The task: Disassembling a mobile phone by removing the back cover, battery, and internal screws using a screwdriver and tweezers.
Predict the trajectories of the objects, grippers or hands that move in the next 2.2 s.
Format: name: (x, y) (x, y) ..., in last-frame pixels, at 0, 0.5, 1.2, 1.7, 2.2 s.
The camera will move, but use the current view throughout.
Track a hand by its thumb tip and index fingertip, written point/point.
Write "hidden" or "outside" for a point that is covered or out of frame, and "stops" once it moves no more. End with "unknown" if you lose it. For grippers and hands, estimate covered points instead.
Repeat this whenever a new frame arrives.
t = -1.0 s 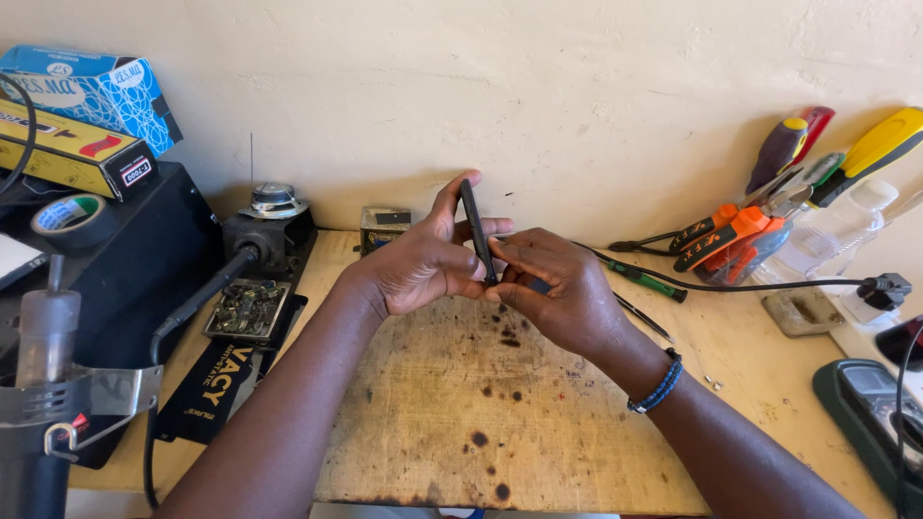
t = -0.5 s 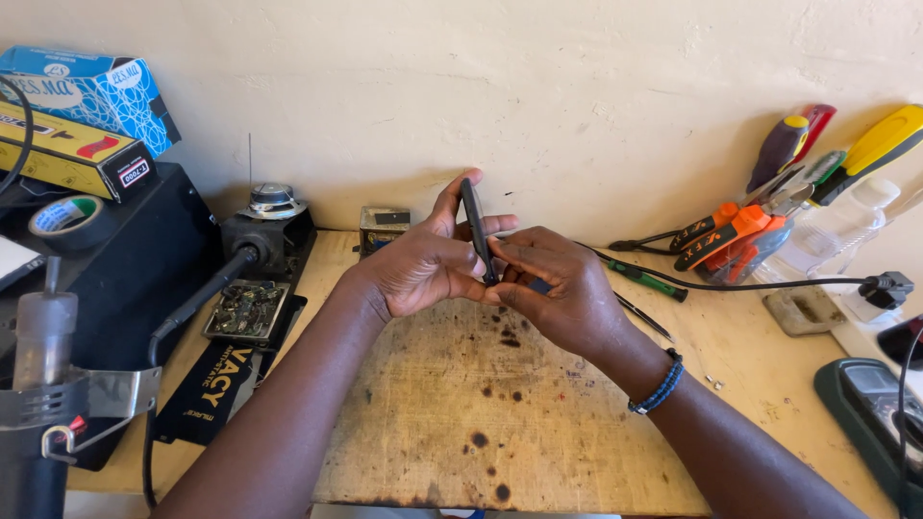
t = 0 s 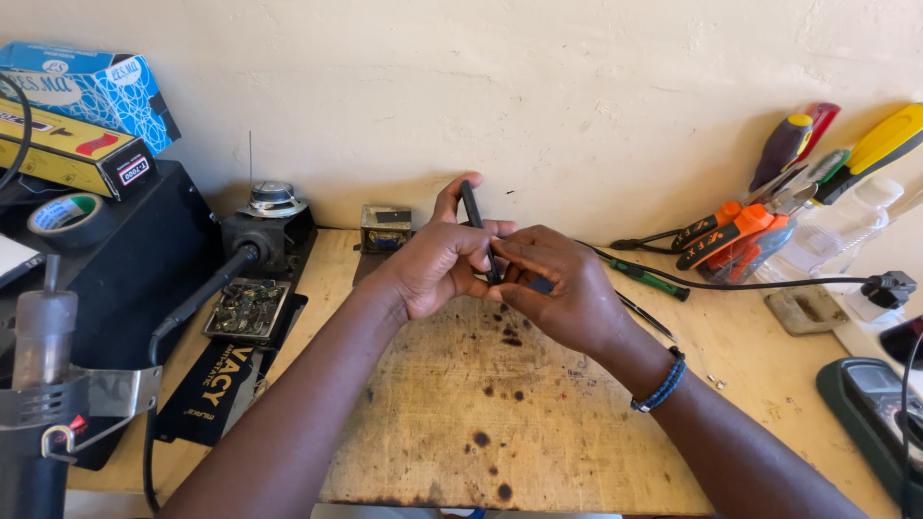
left hand: (483, 264)/(478, 178) (489, 262)/(467, 191) (492, 268)/(473, 191) (482, 235)/(475, 168) (474, 218)/(471, 173)
right hand: (490, 284)/(484, 243) (501, 280)/(484, 251) (512, 284)/(489, 263) (515, 269)/(498, 231) (507, 274)/(487, 235)

